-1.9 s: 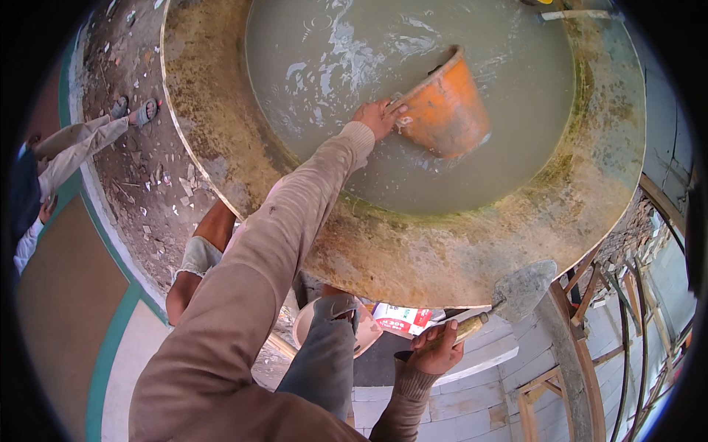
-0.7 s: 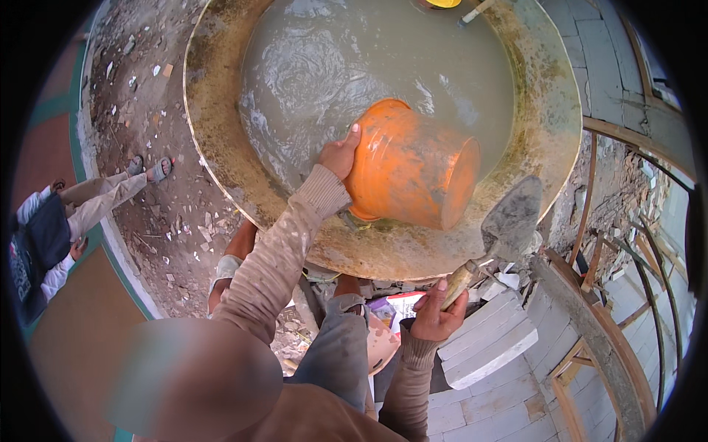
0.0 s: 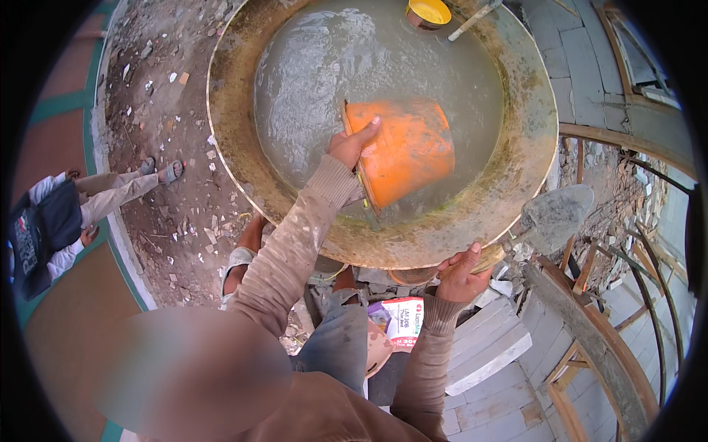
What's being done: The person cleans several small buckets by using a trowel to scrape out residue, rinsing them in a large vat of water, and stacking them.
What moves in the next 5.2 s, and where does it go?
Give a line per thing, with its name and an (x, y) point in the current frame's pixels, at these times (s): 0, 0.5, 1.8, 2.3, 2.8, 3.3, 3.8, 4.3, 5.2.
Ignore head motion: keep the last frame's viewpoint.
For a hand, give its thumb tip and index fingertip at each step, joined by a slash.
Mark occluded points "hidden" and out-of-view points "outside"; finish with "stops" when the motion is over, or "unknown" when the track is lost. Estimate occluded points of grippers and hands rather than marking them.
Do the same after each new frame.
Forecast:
orange plastic bucket: (400, 149) (354, 176) (334, 156) (382, 154) (382, 155) (358, 191) (309, 171) (268, 178) (268, 169)
wooden-handled trowel: (533, 232) (432, 199) (582, 289) (432, 233) (503, 210) (468, 198) (367, 219) (314, 192) (289, 206)
left hand: (374, 131)/(377, 137) (324, 148)/(330, 154) (287, 172)/(309, 171) (327, 153)/(345, 152) (378, 215)/(385, 201) (313, 196)/(259, 153) (270, 190)/(265, 168) (231, 220)/(223, 201) (225, 209)/(225, 205)
right hand: (478, 244)/(471, 248) (405, 249)/(411, 255) (498, 261)/(485, 267) (414, 267)/(411, 272) (424, 228)/(434, 229) (399, 228)/(415, 218) (354, 273)/(375, 251) (315, 227)/(324, 209) (287, 243)/(300, 226)

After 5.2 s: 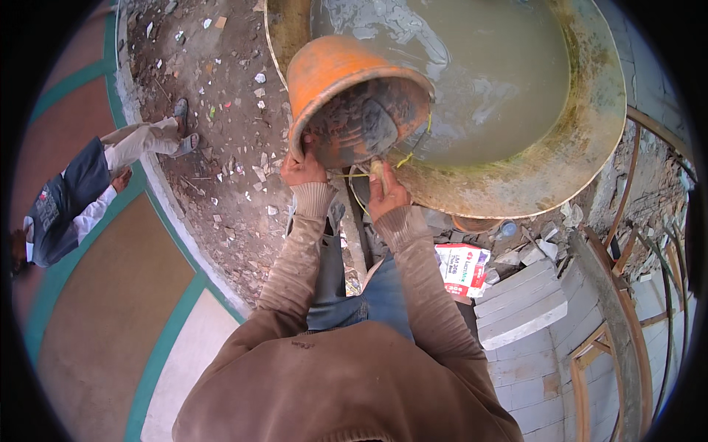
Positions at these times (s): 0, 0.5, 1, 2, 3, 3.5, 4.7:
orange plastic bucket: (356, 102) (317, 107) (322, 115) (336, 129) (285, 140) (327, 122) (304, 132)
wooden-handled trowel: (378, 141) (336, 186) (358, 127) (328, 153) (277, 193) (318, 167) (327, 123)
left hand: (306, 142)/(305, 138) (265, 136)/(253, 100) (276, 143)/(267, 107) (321, 99)/(319, 78) (239, 145)/(227, 133) (273, 138)/(268, 112) (267, 112)/(266, 90)
right hand: (375, 180)/(388, 163) (344, 228)/(341, 200) (373, 180)/(372, 151) (323, 196)/(324, 177) (301, 223)/(296, 212) (343, 206)/(343, 190) (350, 168)/(348, 145)

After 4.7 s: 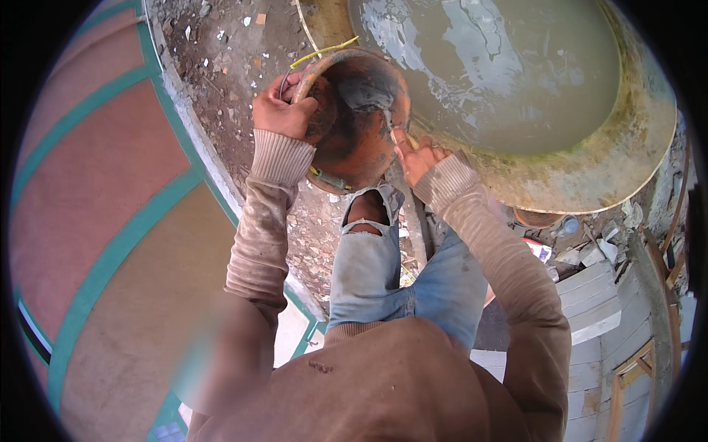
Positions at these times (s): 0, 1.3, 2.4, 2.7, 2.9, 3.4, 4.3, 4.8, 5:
orange plastic bucket: (352, 118) (353, 110) (337, 105) (345, 114) (345, 113) (344, 114) (337, 113) (345, 93) (349, 98)
wooden-handled trowel: (378, 108) (401, 171) (412, 102) (408, 93) (371, 122) (381, 114) (386, 91) (409, 102) (368, 150)
left hand: (311, 101)/(307, 78) (347, 73)/(341, 57) (350, 42)/(350, 36) (349, 58)/(349, 42) (351, 68)/(352, 51) (351, 62)/(352, 45) (348, 61)/(352, 49) (301, 103)/(303, 80) (317, 132)/(328, 106)
right hand: (405, 155)/(402, 131) (422, 215)/(421, 188) (429, 149)/(441, 116) (422, 145)/(433, 122) (387, 158)/(397, 136) (393, 169)/(390, 138) (402, 137)/(402, 114) (413, 148)/(420, 122) (387, 182)/(391, 159)

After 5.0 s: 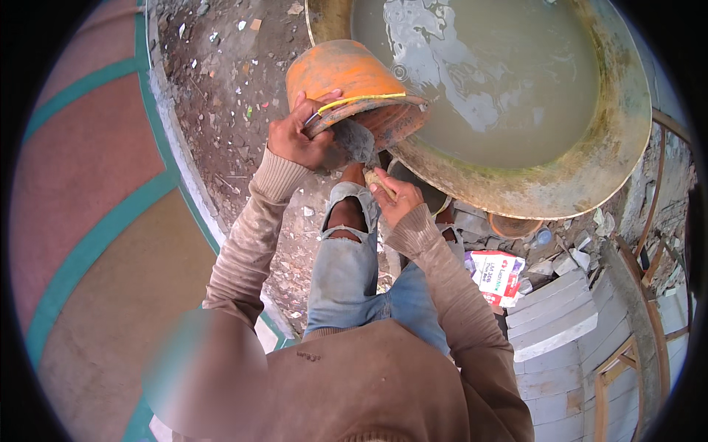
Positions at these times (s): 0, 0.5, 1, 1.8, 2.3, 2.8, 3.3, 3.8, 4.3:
orange plastic bucket: (354, 99) (343, 113) (366, 117) (332, 138) (332, 139) (368, 170) (360, 172) (295, 129) (360, 99)
wooden-handled trowel: (361, 155) (398, 147) (375, 161) (339, 188) (383, 147) (395, 183) (397, 188) (297, 124) (385, 96)
left hand: (318, 131)/(333, 106) (295, 147)/(307, 114) (321, 158)/(311, 136) (314, 191)/(313, 186) (332, 185)/(335, 194) (379, 177)/(352, 129) (321, 177)/(314, 176) (228, 150)/(228, 144) (295, 84)/(296, 66)
right hand: (378, 186)/(382, 165) (392, 187)/(401, 167) (378, 194)/(387, 176) (355, 216)/(357, 209) (389, 179)/(398, 161) (396, 200)/(398, 181) (399, 204)/(406, 184) (352, 173)/(331, 139) (397, 145)/(395, 115)

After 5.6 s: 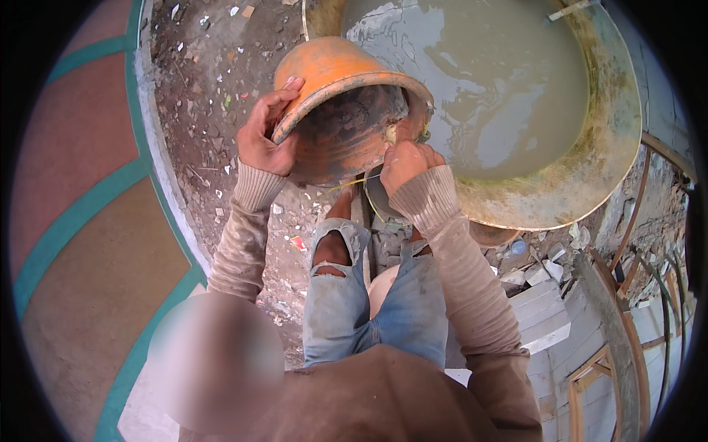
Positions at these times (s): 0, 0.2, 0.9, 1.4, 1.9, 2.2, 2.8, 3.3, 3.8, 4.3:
orange plastic bucket: (350, 108) (331, 120) (339, 124) (345, 126) (357, 123) (350, 131) (364, 108) (390, 106) (409, 116) (423, 110)
wooden-handled trowel: (389, 119) (313, 164) (345, 175) (344, 177) (371, 162) (348, 168) (406, 160) (424, 142) (441, 146) (544, 69)
left hand: (282, 126)/(291, 89) (274, 155)/(281, 116) (290, 155)/(294, 124) (303, 144)/(301, 115) (318, 146)/(301, 115) (310, 157)/(286, 120) (329, 121)/(316, 77) (331, 124)/(340, 76) (362, 100)/(351, 91) (385, 89)/(381, 78)
right hand: (374, 157)/(385, 136) (331, 176)/(330, 170) (357, 212)/(356, 200) (363, 206)/(362, 191) (366, 199)/(366, 184) (353, 201)/(341, 190) (393, 206)/(393, 190) (425, 183)/(432, 161) (446, 198)/(455, 175) (482, 122)/(492, 117)

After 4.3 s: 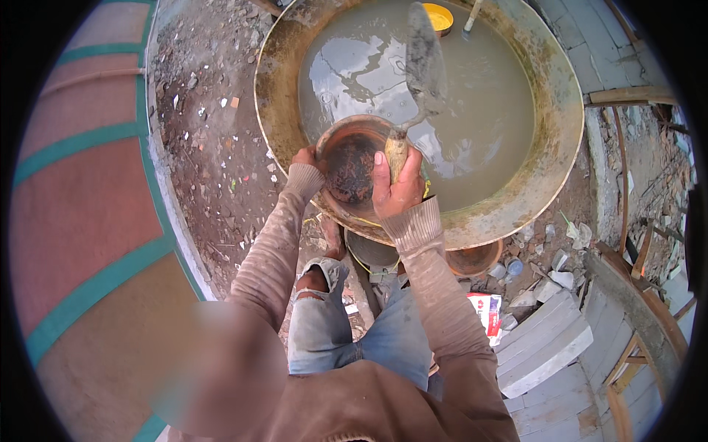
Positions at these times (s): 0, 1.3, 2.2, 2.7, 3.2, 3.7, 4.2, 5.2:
orange plastic bucket: (361, 168) (381, 115) (373, 108) (364, 105) (359, 122) (347, 134) (345, 140) (337, 117)
wooden-handled trowel: (417, 94) (477, 175) (410, 160) (397, 109) (364, 156) (371, 161) (346, 163) (362, 172)
left hand: (324, 160)/(322, 151) (348, 136)/(348, 137) (355, 121)/(347, 119) (351, 130)/(343, 127) (354, 132)/(348, 128) (350, 139)/(349, 135) (340, 142)/(341, 139) (322, 136)/(319, 131)
right hand: (371, 166)/(389, 157) (444, 169)/(452, 179) (411, 172)/(416, 178) (396, 134)/(399, 125) (370, 156)/(377, 154) (363, 169)/(367, 166) (351, 169)/(353, 172) (363, 196)/(373, 189)

